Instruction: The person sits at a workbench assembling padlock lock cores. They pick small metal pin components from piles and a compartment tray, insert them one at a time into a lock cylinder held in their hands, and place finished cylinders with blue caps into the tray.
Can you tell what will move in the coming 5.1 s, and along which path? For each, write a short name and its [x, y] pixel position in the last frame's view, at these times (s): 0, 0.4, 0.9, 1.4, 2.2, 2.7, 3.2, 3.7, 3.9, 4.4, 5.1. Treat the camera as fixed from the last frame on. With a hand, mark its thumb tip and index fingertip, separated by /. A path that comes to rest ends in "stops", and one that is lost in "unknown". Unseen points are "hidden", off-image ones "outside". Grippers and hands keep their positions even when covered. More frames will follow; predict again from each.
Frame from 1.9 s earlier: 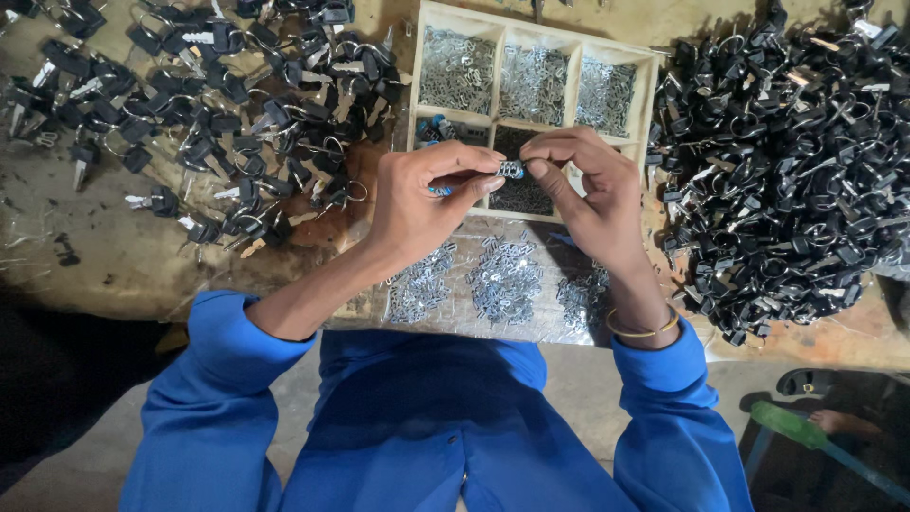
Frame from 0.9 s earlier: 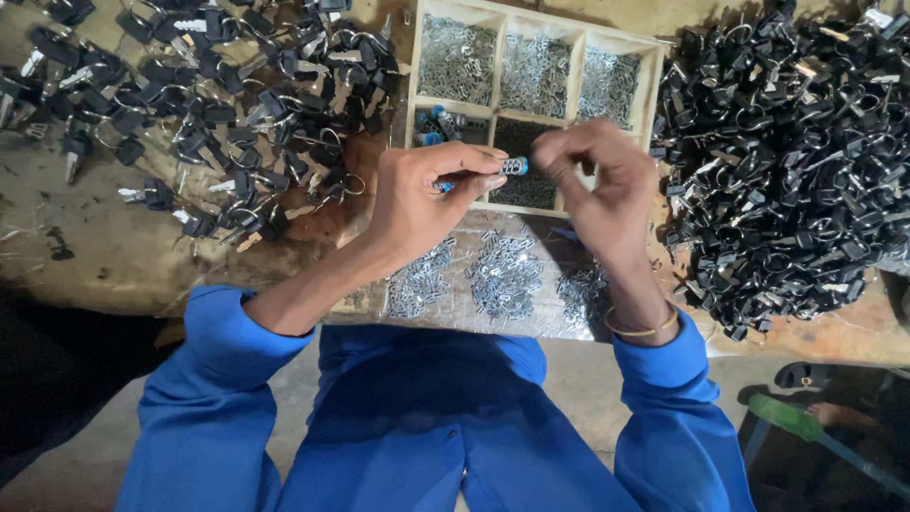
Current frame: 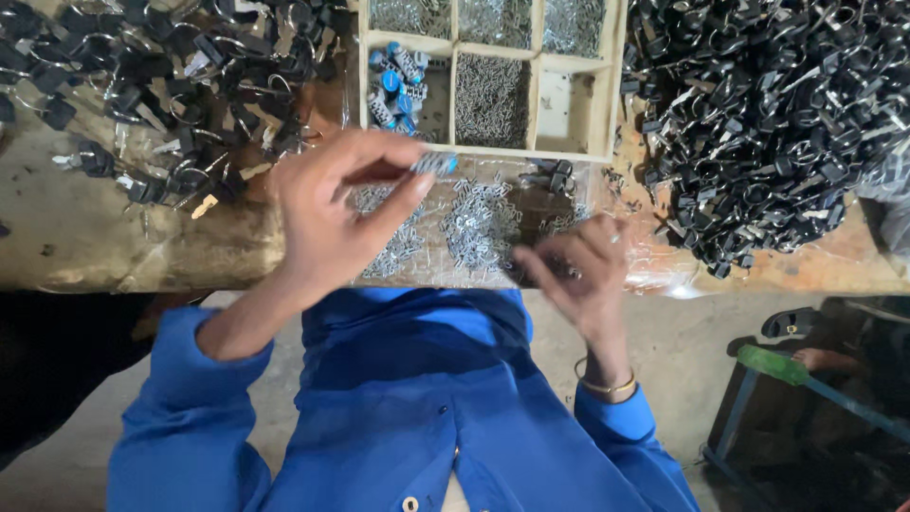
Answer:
blue-capped lock cylinder: [437, 165] [425, 296] [452, 291] [443, 294] [446, 289] [444, 289] [439, 290] [398, 290] [383, 290] [404, 292] [397, 295]
left hand: [419, 178]/[411, 153] [419, 307]/[412, 285] [445, 305]/[439, 287] [432, 307]/[429, 292] [439, 302]/[432, 286] [439, 304]/[430, 287] [436, 305]/[427, 290] [393, 304]/[383, 292] [380, 306]/[367, 292] [401, 307]/[391, 293] [388, 309]/[384, 299]
right hand: [521, 255]/[540, 253] [506, 298]/[529, 283] [500, 302]/[502, 297] [453, 303]/[461, 295] [515, 291]/[525, 276] [511, 306]/[509, 293] [459, 299]/[455, 287] [421, 298]/[420, 271] [417, 299]/[419, 279] [436, 291]/[428, 282] [406, 309]/[403, 300]

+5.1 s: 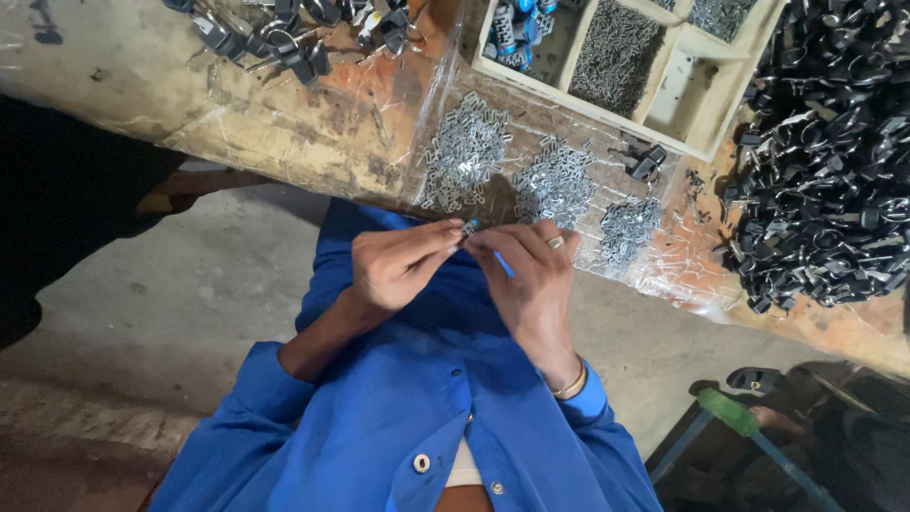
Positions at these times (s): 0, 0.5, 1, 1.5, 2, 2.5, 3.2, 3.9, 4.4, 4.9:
blue-capped lock cylinder: [468, 230] [477, 237] [503, 241] [516, 258] [521, 263] [514, 252] [517, 249] [521, 253] [509, 244] [514, 244]
left hand: [452, 243]/[454, 231] [466, 251]/[463, 232] [476, 254]/[487, 240] [494, 267]/[501, 250] [509, 272]/[507, 255] [501, 264]/[502, 248] [505, 263]/[505, 245] [498, 263]/[507, 254] [499, 259]/[496, 239] [494, 256]/[496, 237]
right hand: [471, 247]/[476, 236] [505, 248]/[513, 240] [502, 259]/[523, 251] [518, 278]/[540, 269] [595, 252]/[622, 231] [573, 282]/[603, 262] [582, 280]/[586, 284] [518, 275]/[536, 267] [565, 281]/[572, 275] [515, 263]/[541, 247]

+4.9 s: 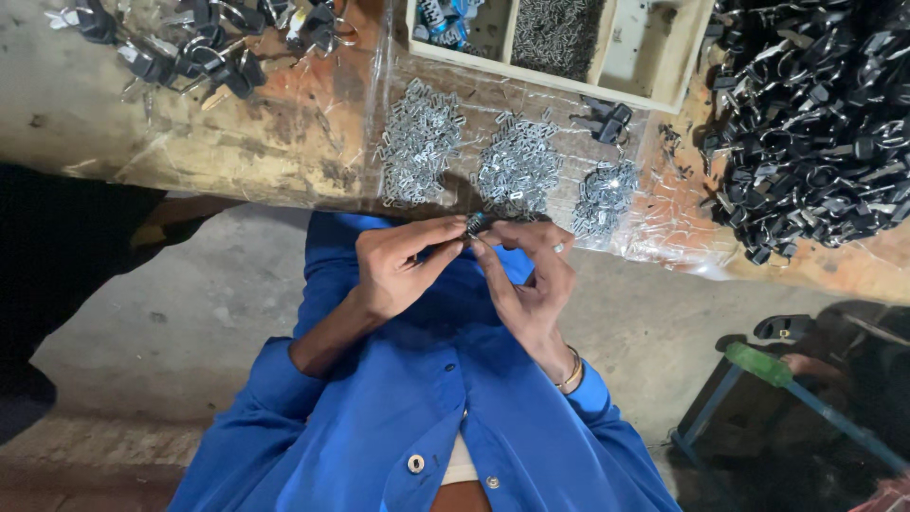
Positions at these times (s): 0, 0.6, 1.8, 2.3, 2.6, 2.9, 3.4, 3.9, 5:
blue-capped lock cylinder: [473, 226] [484, 247] [499, 246] hidden hidden hidden hidden hidden hidden
black-headed keys on a ring: [607, 119] [607, 119] [523, 228] hidden hidden hidden hidden hidden hidden
black-headed keys on a ring: hidden hidden hidden hidden hidden [718, 192] [729, 209] [744, 193] [603, 119]
left hand: [458, 241]/[455, 221] [472, 269]/[479, 259] [490, 265]/[489, 248] [476, 320]/[470, 298] [449, 275]/[442, 255] [442, 114]/[434, 79] [502, 41]/outside outside [540, 14]/outside
right hand: [477, 246]/[499, 226] [488, 276]/[504, 255] [511, 257]/[521, 246] [805, 137]/[844, 105] [723, 184]/[749, 168] [703, 189]/[744, 153] [719, 206]/[747, 194] [741, 180]/[753, 181] [639, 81]/[656, 69]

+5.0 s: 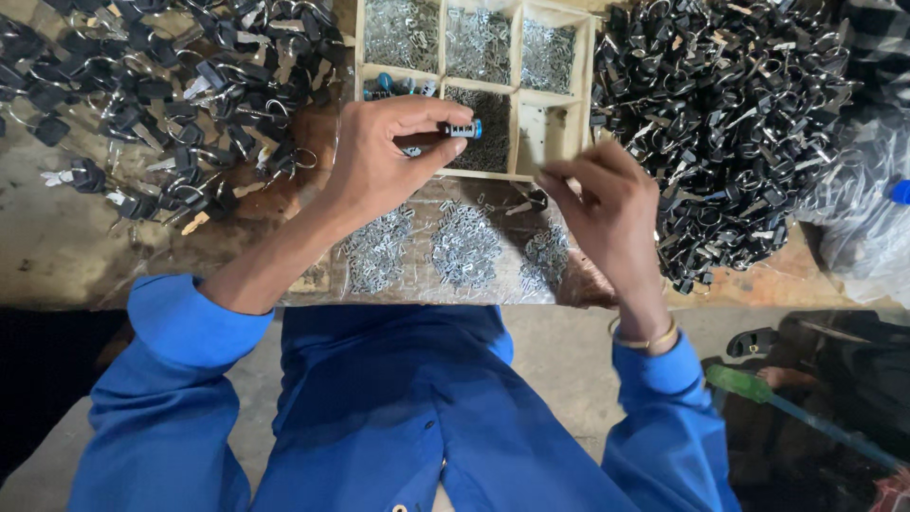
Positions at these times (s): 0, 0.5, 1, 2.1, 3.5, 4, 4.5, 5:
blue-capped lock cylinder: [462, 129] [464, 108] [466, 90] [460, 105] [470, 99] [474, 104] stops
left hand: [459, 141]/[466, 114] [458, 123]/[461, 93] [457, 106]/[462, 77] [454, 117]/[457, 94] [454, 108]/[454, 89] [456, 111]/[460, 94] stops
right hand: [542, 177]/[552, 167] [490, 115]/[491, 102] [492, 85]/[494, 81] [479, 104]/[477, 86] [485, 110]/[484, 91] [489, 95]/[493, 81] [477, 114]/[471, 92] [481, 114]/[478, 97]

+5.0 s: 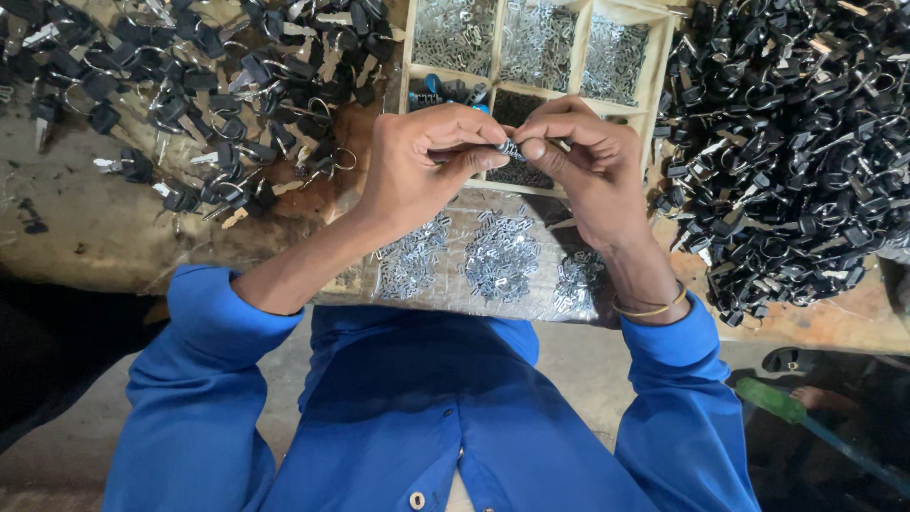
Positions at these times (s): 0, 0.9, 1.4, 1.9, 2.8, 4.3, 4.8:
blue-capped lock cylinder: [510, 148] [512, 148] [508, 150] [506, 139] [419, 280] [424, 328] [454, 332]
left hand: [497, 152]/[500, 136] [494, 155]/[497, 134] [490, 151]/[500, 135] [486, 143]/[490, 120] [408, 286]/[402, 267] [418, 343]/[412, 329] [447, 346]/[443, 331]
right hand: [524, 153]/[521, 137] [536, 147]/[528, 139] [528, 154]/[523, 141] [573, 152]/[519, 116] [434, 345]/[442, 314] [454, 342]/[456, 327] [471, 350]/[475, 345]

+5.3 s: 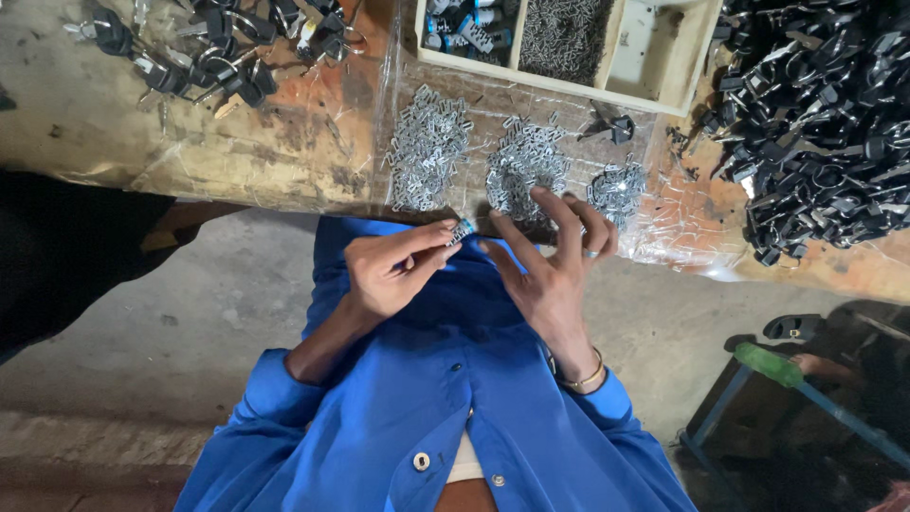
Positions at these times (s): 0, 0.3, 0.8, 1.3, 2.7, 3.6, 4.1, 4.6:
blue-capped lock cylinder: [459, 232] [470, 236] [485, 239] [436, 232] [494, 249] [493, 242] [513, 258] [513, 268]
left hand: [449, 248]/[445, 234] [461, 252]/[457, 235] [468, 254]/[469, 235] [430, 248]/[420, 230] [485, 262]/[480, 249] [483, 257]/[478, 240] [488, 275]/[498, 258] [501, 280]/[501, 268]
right hand: [496, 253]/[503, 230] [504, 250]/[506, 246] [495, 257]/[503, 247] [454, 233]/[475, 177] [565, 239]/[583, 222] [547, 262]/[555, 260] [517, 274]/[536, 268] [531, 286]/[542, 270]

